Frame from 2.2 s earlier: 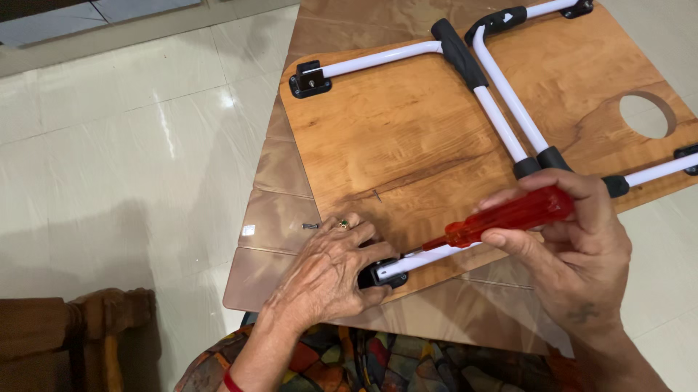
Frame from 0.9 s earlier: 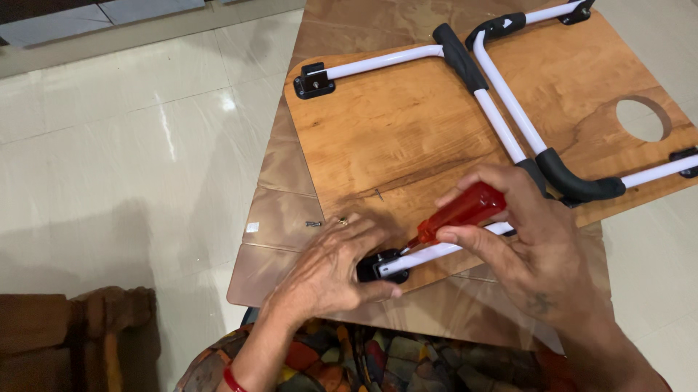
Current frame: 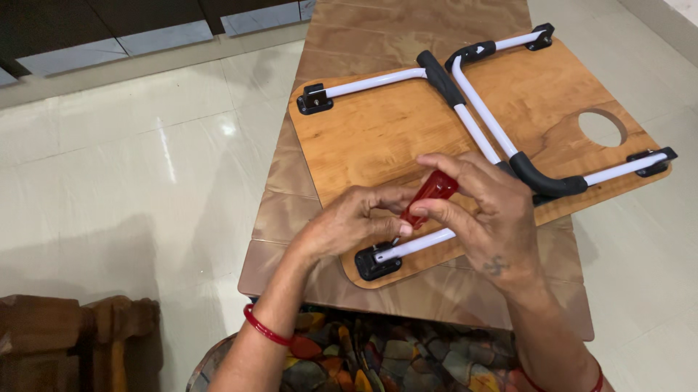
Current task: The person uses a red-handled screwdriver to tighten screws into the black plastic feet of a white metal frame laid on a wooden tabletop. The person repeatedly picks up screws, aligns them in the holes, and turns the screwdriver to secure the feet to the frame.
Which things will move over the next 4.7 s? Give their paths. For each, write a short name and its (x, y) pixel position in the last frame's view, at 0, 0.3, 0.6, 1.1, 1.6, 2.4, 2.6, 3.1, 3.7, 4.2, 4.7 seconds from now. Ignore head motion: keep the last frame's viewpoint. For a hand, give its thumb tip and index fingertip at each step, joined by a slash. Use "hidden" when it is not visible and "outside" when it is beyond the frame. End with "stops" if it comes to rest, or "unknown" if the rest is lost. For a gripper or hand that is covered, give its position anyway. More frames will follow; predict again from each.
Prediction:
red-handled screwdriver: (425, 203) (429, 206) (428, 209) (425, 205) (426, 210) (427, 206) (427, 211) (425, 210) (423, 212) stops
left hand: (411, 232)/(423, 193) (416, 234)/(430, 186) (419, 243)/(428, 187) (415, 241)/(425, 194) (413, 238)/(423, 192) (415, 238)/(424, 204) (417, 243)/(422, 205) (416, 239)/(423, 202) (417, 243)/(422, 203) (416, 238)/(422, 202) (416, 239)/(424, 209)
right hand: (416, 207)/(422, 158) (423, 210)/(425, 168) (429, 216)/(423, 160) (413, 221)/(431, 170) (431, 218)/(423, 167) (424, 217)/(426, 172) (420, 222)/(424, 176) (421, 226)/(422, 172) (419, 230)/(422, 182) (425, 218)/(416, 184) (435, 216)/(430, 195)

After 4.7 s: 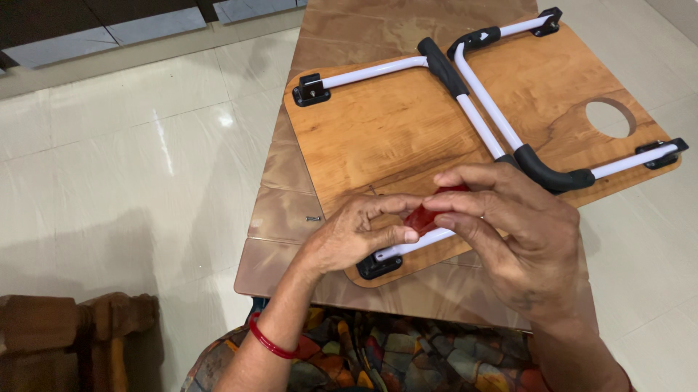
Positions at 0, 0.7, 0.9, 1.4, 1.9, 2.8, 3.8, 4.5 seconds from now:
red-handled screwdriver: (423, 217) (429, 212) (424, 212) (428, 206) (426, 206) (431, 207) (433, 212) (430, 202)
right hand: (438, 218)/(433, 197) (442, 219)/(440, 180) (429, 231)/(429, 190) (433, 218)/(430, 178) (435, 227)/(432, 175) (440, 210)/(431, 173) (432, 223)/(426, 172) (424, 222)/(433, 165)

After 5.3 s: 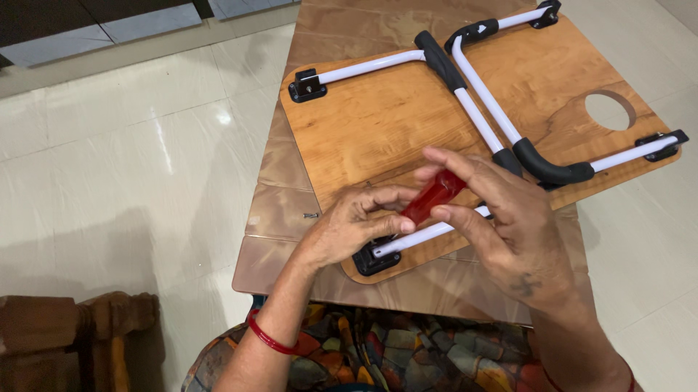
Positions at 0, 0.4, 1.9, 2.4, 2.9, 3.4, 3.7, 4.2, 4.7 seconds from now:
red-handled screwdriver: (429, 201) (433, 205) (434, 201) (452, 193) (437, 197) (440, 196) (438, 197) (433, 203) (435, 207)
left hand: (414, 230)/(419, 201) (417, 242)/(426, 206) (403, 261)/(410, 203) (377, 262)/(391, 227) stops
right hand: (434, 211)/(431, 154) (433, 216)/(426, 165) (424, 215)/(429, 165) (446, 199)/(459, 150) (425, 208)/(433, 157) (425, 206)/(442, 154) (425, 206)/(441, 157) (416, 221)/(433, 172) (435, 214)/(424, 184)

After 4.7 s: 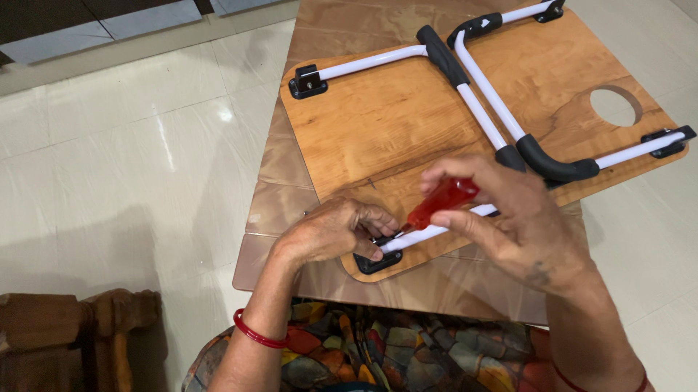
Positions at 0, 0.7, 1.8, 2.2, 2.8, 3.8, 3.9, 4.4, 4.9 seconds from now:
red-handled screwdriver: (437, 205) (456, 192) (475, 183) (473, 168) (435, 170) (439, 179) stops
white metal leg frame with black plastic feet: (480, 115) (480, 115) (480, 115) (480, 115) (480, 115) (493, 118) (493, 118) (500, 123) (500, 122)
left hand: (378, 259)/(393, 227) (377, 265)/(377, 242) (383, 282)/(380, 223) (387, 278)/(386, 221) (383, 273)/(383, 221) (385, 225)/(378, 210) (386, 224)/(378, 210) (389, 223)/(385, 208) (388, 223)/(385, 208)
right hand: (437, 212)/(426, 181) (447, 203)/(458, 155) (465, 191)/(482, 145) (473, 165)/(489, 143) (456, 181)/(462, 160) (421, 237)/(415, 225) stops

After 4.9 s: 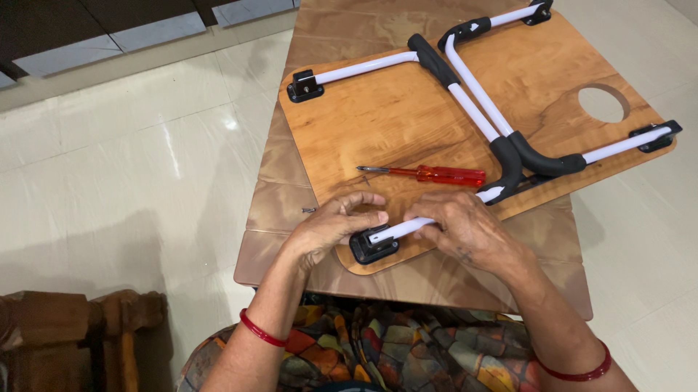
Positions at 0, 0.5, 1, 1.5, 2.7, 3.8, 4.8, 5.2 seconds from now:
left hand: (383, 217)/(381, 204) (385, 217)/(388, 207) (383, 221)/(381, 201) (379, 226)/(379, 199) (387, 231)/(373, 184) (396, 236)/(404, 210) (390, 254)/(402, 243) (396, 248)/(394, 246)
right hand: (415, 231)/(411, 221) (396, 225)/(393, 221) (391, 224)/(386, 220) (392, 224)/(389, 226) (408, 255)/(404, 243) (407, 248)/(402, 251) stops

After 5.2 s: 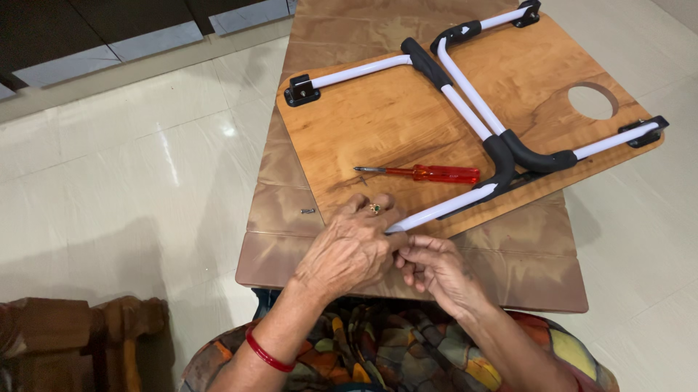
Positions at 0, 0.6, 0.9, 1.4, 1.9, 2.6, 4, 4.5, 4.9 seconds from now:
left hand: (395, 245)/(393, 243) (413, 259)/(401, 246) (400, 238)/(393, 230) (302, 208)/(302, 202) (300, 206)/(301, 203) (359, 224)/(362, 216) (358, 220)/(370, 220) (355, 222)/(368, 215) (339, 233)/(369, 217)
right hand: (404, 249)/(401, 254) (416, 238)/(410, 242) (405, 246)/(403, 246) (405, 249)/(400, 249) (403, 251)/(397, 251) (404, 251)/(392, 246) (411, 240)/(400, 234) (415, 210)/(409, 224) (419, 207)/(410, 222)

